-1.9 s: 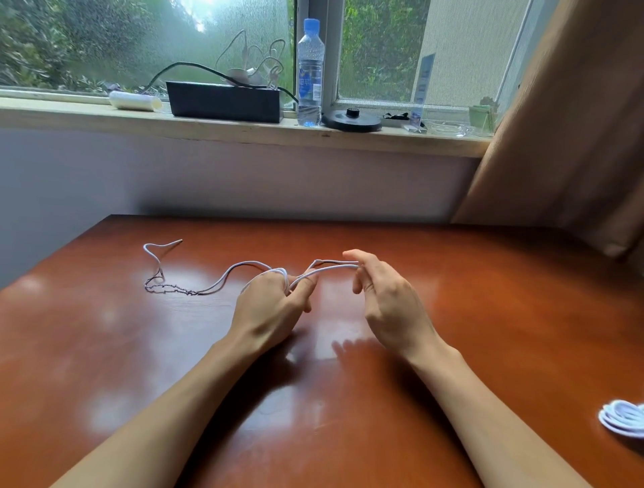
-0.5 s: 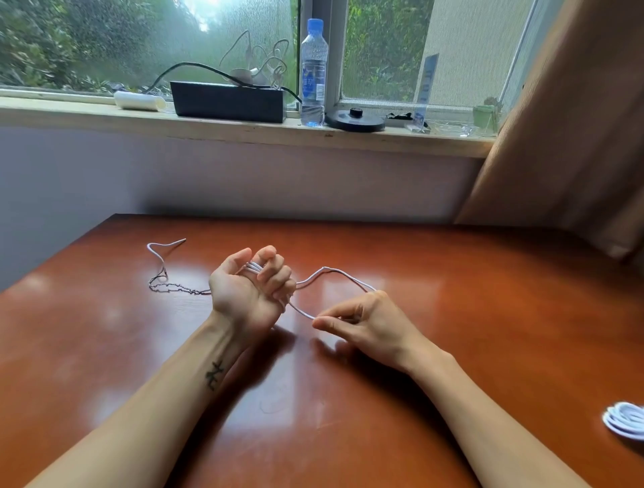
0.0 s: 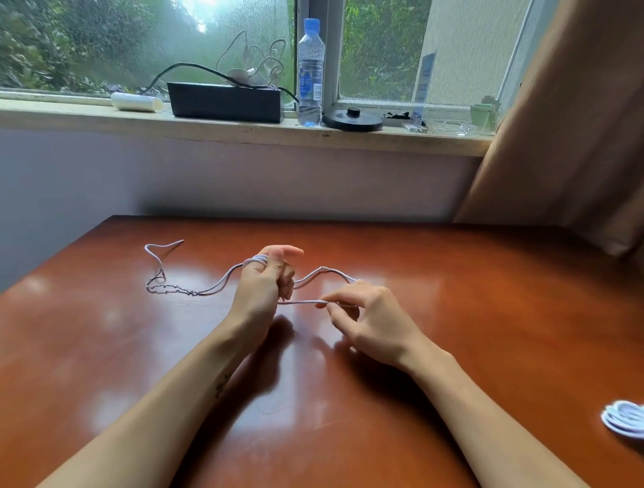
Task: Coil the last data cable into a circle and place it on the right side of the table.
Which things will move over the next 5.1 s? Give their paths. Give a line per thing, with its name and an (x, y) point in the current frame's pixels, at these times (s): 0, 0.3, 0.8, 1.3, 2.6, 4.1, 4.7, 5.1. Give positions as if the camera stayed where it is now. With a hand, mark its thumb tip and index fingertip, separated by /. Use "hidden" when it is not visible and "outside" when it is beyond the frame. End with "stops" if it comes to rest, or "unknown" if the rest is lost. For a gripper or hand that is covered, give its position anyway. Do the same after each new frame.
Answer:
white data cable: (260, 262) (262, 263) (270, 268) (285, 274) (299, 279) (294, 307) (289, 300) (290, 303)
left hand: (275, 249)/(297, 256) (288, 253)/(302, 267) (292, 264)/(302, 280) (313, 286)/(298, 301) (314, 283)/(326, 328) (254, 259)/(263, 266) (253, 254)/(266, 246) (270, 256)/(286, 258)
right hand: (330, 306)/(318, 308) (323, 299)/(339, 301) (347, 283)/(335, 276) (347, 273)/(370, 286) (368, 265)/(370, 264) (367, 270)/(364, 264) (340, 308)/(334, 304) (333, 304)/(327, 295)

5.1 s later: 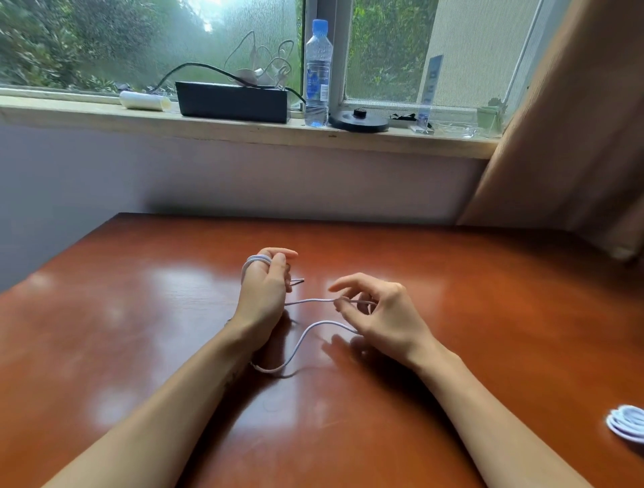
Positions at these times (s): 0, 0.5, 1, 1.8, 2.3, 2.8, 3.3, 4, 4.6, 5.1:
white data cable: (296, 302) (296, 275) (295, 279) (303, 283) (307, 301) (283, 273) (300, 295) (287, 265) (306, 289) (315, 275)
left hand: (276, 256)/(292, 258) (307, 273)/(320, 282) (323, 279)/(310, 286) (321, 273)/(303, 314) (319, 274)/(321, 323) (284, 247)/(293, 274) (283, 248)/(297, 250) (300, 256)/(306, 275) (319, 296)/(307, 305) (324, 277)/(314, 329)
right hand: (339, 304)/(332, 295) (341, 288)/(345, 273) (345, 288)/(349, 271) (365, 265)/(361, 254) (352, 277)/(357, 279) (336, 299)/(339, 290) (327, 309)/(322, 299) (333, 295)/(329, 278) (340, 284)/(347, 277) (351, 275)/(356, 279)

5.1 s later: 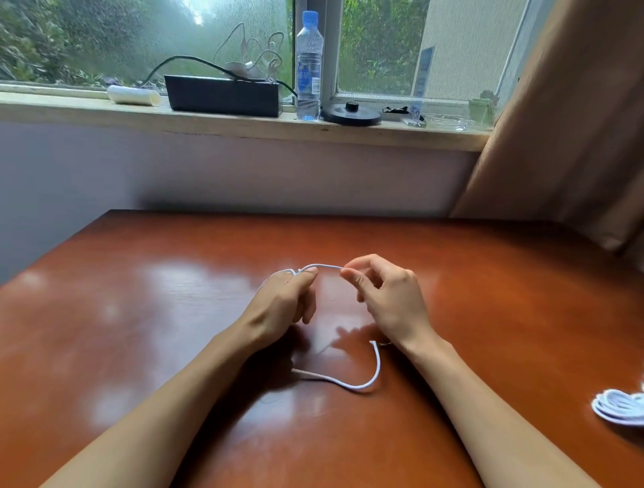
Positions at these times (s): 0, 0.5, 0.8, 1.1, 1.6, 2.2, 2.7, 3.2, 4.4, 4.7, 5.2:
white data cable: (307, 269) (288, 277) (272, 267) (304, 285) (289, 288) (270, 261) (267, 258) (295, 284) (308, 296) (311, 290) (313, 294)
left hand: (316, 270)/(307, 322) (296, 249)/(300, 294) (275, 244)/(283, 272) (270, 236)/(293, 235) (283, 238)/(302, 236) (292, 248)/(291, 239) (288, 252)/(278, 259) (275, 237)/(335, 286) (281, 239)/(330, 318) (270, 233)/(322, 299) (299, 252)/(309, 272)
right hand: (343, 267)/(348, 271) (345, 270)/(351, 270) (337, 275)/(339, 278) (323, 297)/(322, 298) (325, 304)/(324, 268) (332, 312)/(321, 271) (340, 288)/(330, 271) (319, 292)/(320, 273) (324, 282)/(321, 280) stops

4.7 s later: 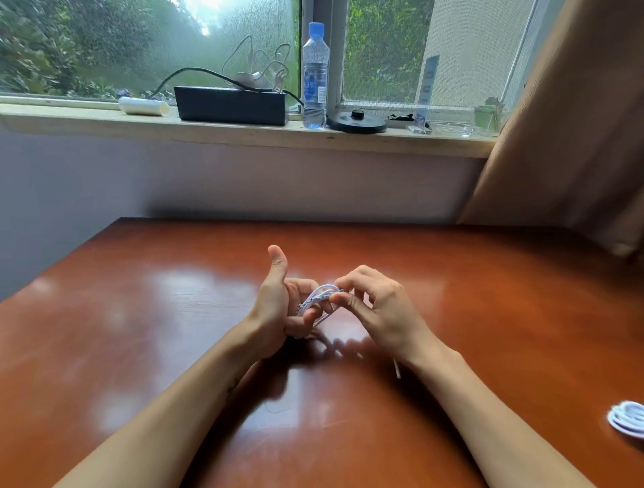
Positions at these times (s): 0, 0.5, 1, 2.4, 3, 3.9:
white data cable: (319, 299) (321, 303) (338, 289) (343, 303) (345, 307) (320, 276)
left hand: (279, 241)/(330, 308) (307, 260)/(317, 280) (326, 292)/(334, 281) (320, 292)/(329, 292) (323, 294)/(335, 288) (299, 267)/(306, 268)
right hand: (332, 292)/(333, 291) (337, 292)/(331, 290) (354, 276)/(349, 286) (369, 261)/(367, 261) (379, 262)/(376, 261) (339, 306)/(346, 310)

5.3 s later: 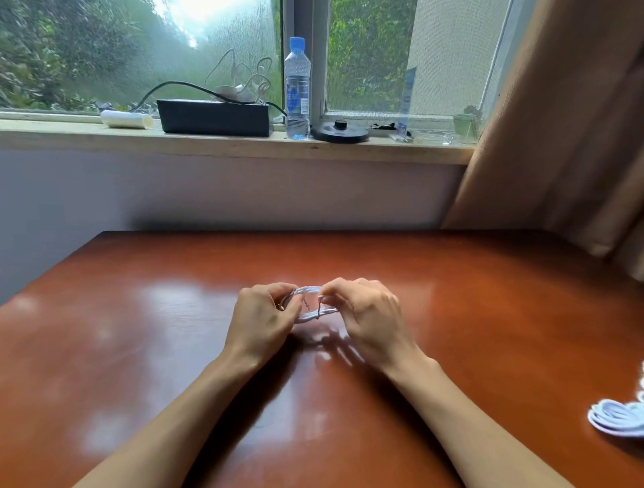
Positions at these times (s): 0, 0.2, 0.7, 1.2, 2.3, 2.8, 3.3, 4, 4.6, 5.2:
white data cable: (313, 304) (324, 309) (336, 320) (339, 321) (318, 285) (314, 290) (313, 304) (334, 327) (332, 305) (312, 287)
left hand: (299, 295)/(304, 298) (311, 299)/(318, 298) (315, 303)/(326, 307) (309, 310)/(329, 313) (296, 285)/(310, 297) (291, 281)/(297, 301) (300, 290)/(298, 303) (302, 317)/(320, 321) (308, 292)/(316, 307) (289, 278)/(297, 296)
right hand: (328, 296)/(325, 296) (335, 290)/(336, 289) (343, 287)/(340, 292) (343, 289)/(340, 291) (326, 309)/(321, 314) (313, 320)/(312, 331) (321, 303)/(317, 302) (340, 289)/(337, 289) (353, 297)/(355, 299) (319, 320)/(323, 326)

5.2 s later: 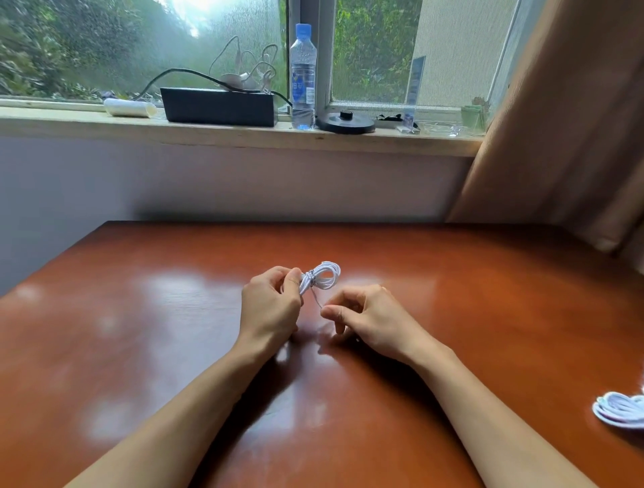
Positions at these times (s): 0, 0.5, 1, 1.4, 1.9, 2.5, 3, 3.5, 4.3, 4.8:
white data cable: (318, 278) (317, 291) (335, 296) (334, 292) (325, 292) (327, 297) (324, 296) (317, 288) stops
left hand: (295, 268)/(302, 286) (303, 278)/(305, 292) (322, 285)/(325, 293) (340, 290)/(335, 288) (325, 296)/(323, 290) (320, 307)/(323, 300) (321, 306)/(321, 297) (315, 295)/(310, 288) (308, 287)/(308, 289) (311, 287)/(314, 286)
right hand: (325, 310)/(328, 316) (332, 296)/(326, 293) (353, 282)/(339, 282) (353, 276)/(341, 277) (349, 281)/(342, 276) (353, 283)/(340, 283) (343, 284)/(337, 280) (331, 296)/(328, 284) (344, 291)/(328, 275) (350, 290)/(337, 274)

